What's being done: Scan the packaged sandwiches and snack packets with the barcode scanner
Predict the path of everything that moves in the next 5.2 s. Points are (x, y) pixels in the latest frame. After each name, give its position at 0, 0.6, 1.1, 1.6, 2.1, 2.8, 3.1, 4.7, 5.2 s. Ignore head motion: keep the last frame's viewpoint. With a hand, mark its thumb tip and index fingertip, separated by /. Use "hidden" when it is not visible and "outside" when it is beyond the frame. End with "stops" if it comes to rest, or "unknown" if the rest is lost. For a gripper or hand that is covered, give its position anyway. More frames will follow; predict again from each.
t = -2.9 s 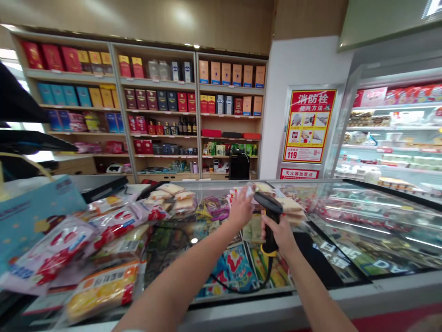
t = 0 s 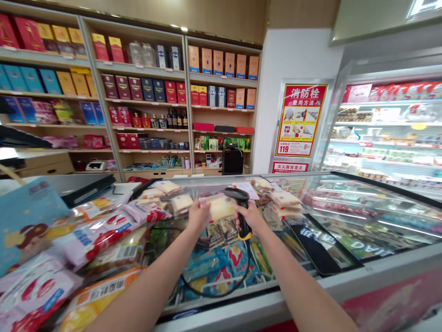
black and yellow barcode scanner: (240, 203) (293, 196) (263, 194) (218, 204) (215, 205) (217, 208) (220, 207) (284, 202) (285, 205)
wrapped sandwich: (220, 207) (260, 199) (287, 193) stops
wrapped sandwich: (182, 203) (182, 203) (182, 203) (183, 202) (194, 199) (202, 228) (195, 211) hidden (262, 218)
right hand: (231, 206)/(237, 213) (281, 194)/(285, 200) (253, 197)/(257, 200) (208, 209)/(214, 211) (208, 214)/(214, 214) (208, 217)/(216, 216) (211, 213)/(218, 214) (273, 204)/(275, 206) (274, 206)/(275, 208)

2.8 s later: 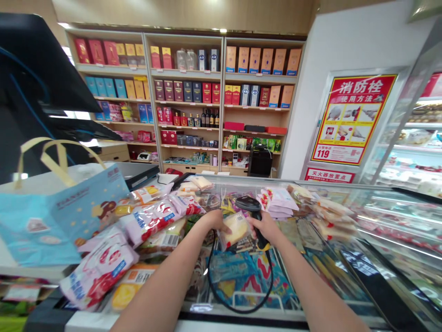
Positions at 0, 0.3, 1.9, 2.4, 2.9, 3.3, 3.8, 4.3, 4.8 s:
black and yellow barcode scanner: (253, 210) (256, 210) (339, 218) (340, 222) (268, 197) (267, 208) (266, 203) stops
wrapped sandwich: (235, 228) (229, 209) hidden (302, 230) stops
wrapped sandwich: (200, 183) (200, 183) (200, 183) (200, 183) (203, 184) (205, 186) (221, 206) (230, 215) (232, 231)
left hand: (228, 234)/(221, 224) (223, 204)/(217, 199) unknown
right hand: (244, 218)/(250, 219) (247, 215)/(252, 217) (324, 219)/(325, 221) (326, 222)/(324, 223) (259, 200)/(262, 206) (257, 211)/(258, 219) (255, 209)/(259, 215) stops

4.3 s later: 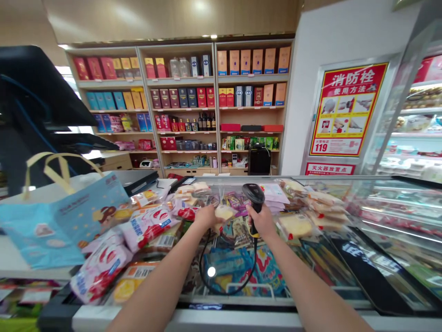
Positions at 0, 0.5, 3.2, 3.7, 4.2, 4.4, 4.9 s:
black and yellow barcode scanner: (254, 199) (254, 201) (330, 207) (317, 208) (292, 209) (264, 205) (246, 209)
wrapped sandwich: (224, 213) (226, 228) hidden hidden (302, 215) stops
pink and red snack packet: (184, 207) (184, 207) (184, 207) (184, 207) (184, 207) (184, 207) (199, 206)
right hand: (246, 205)/(250, 209) (244, 206)/(250, 210) (315, 211)/(315, 213) (306, 211)/(308, 214) (279, 212)/(284, 217) (252, 208)/(259, 215) (237, 211)/(242, 215)

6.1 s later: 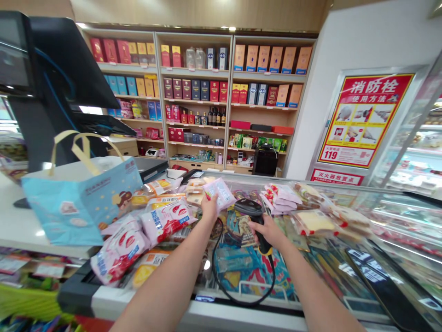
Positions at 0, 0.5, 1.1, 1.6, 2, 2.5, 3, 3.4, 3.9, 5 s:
black and yellow barcode scanner: (253, 214) (257, 210) (326, 210) (319, 209) (278, 207) (256, 209) (255, 210) (253, 213) (262, 207) (327, 199)
pink and red snack packet: (220, 195) (226, 193) (296, 183) (288, 189) (288, 189) (288, 189) (288, 189) (288, 189) (288, 189) hidden
pink and red snack packet: (166, 219) (166, 219) (166, 219) (166, 219) (177, 223) (198, 192) (224, 198) (219, 197) (228, 195) (298, 186)
left hand: (217, 194)/(214, 190) (223, 194)/(221, 191) (287, 181)/(294, 179) (272, 188)/(278, 183) (203, 206)/(197, 192) (203, 193)/(199, 182) (221, 193)/(223, 191) (217, 196)/(215, 189) (227, 192)/(225, 188) (279, 177)/(270, 165)
right hand: (246, 223)/(250, 224) (251, 217)/(254, 218) (316, 209)/(312, 210) (311, 211)/(306, 211) (267, 212)/(271, 216) (248, 210)/(250, 216) (248, 219)/(254, 223) (247, 222)/(251, 224) (254, 213)/(258, 215) (313, 200)/(317, 206)

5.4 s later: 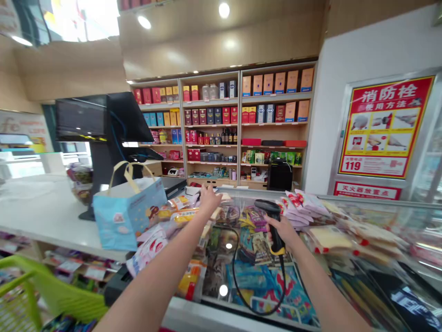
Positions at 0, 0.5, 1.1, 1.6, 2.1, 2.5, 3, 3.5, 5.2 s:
black and yellow barcode scanner: (271, 215) (256, 225) (261, 219) (258, 225) (257, 229) (301, 221) (396, 227) (388, 231) (259, 227)
wrapped sandwich: hidden hidden (228, 206) (229, 212) (230, 213) (267, 212) (348, 212) (349, 215) (354, 218)
right hand: (262, 218)/(269, 224) (248, 229)/(253, 230) (253, 225)/(256, 228) (252, 235)/(258, 237) (252, 239)/(256, 238) (292, 225)/(297, 230) (375, 222)/(380, 235) (365, 227)/(371, 236) (252, 236)/(258, 237)

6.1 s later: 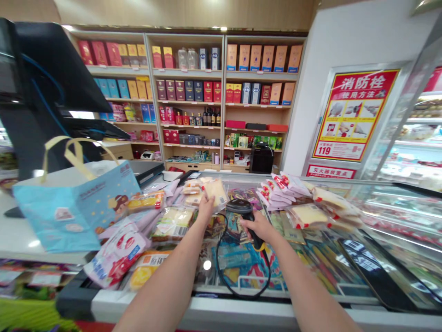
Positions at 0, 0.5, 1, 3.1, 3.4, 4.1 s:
black and yellow barcode scanner: (244, 213) (284, 206) (355, 217) (244, 207) (244, 207) (240, 212)
wrapped sandwich: (238, 194) (254, 195) (314, 209) (309, 203) stops
wrapped sandwich: (193, 199) (193, 199) (193, 199) (205, 200) (211, 199) (217, 190)
right hand: (238, 223)/(241, 222) (275, 210)/(278, 213) (342, 216)/(340, 224) (236, 214)/(241, 216) (237, 213)/(242, 215) (234, 221)/(238, 221)

